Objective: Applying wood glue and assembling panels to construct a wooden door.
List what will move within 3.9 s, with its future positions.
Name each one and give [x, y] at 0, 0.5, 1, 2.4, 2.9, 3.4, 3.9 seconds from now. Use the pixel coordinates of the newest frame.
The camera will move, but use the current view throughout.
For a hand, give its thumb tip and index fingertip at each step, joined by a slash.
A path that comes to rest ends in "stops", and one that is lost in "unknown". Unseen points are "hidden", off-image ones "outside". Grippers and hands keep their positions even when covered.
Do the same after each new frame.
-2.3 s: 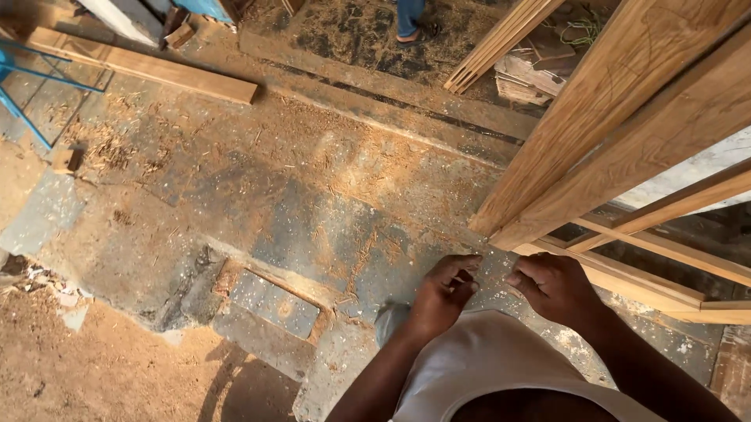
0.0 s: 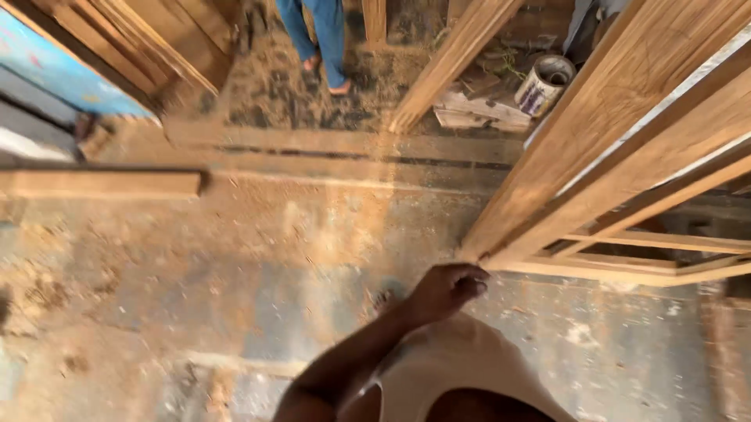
small thin wood splinter: [480, 281] [488, 294] [488, 299] hidden hidden hidden [491, 319]
left hand: [476, 291]/[479, 283] [488, 298]/[489, 291] [494, 306]/[495, 291] [500, 321]/[491, 324] [495, 318]/[498, 336] [486, 319]/[488, 331] [484, 315]/[485, 321]

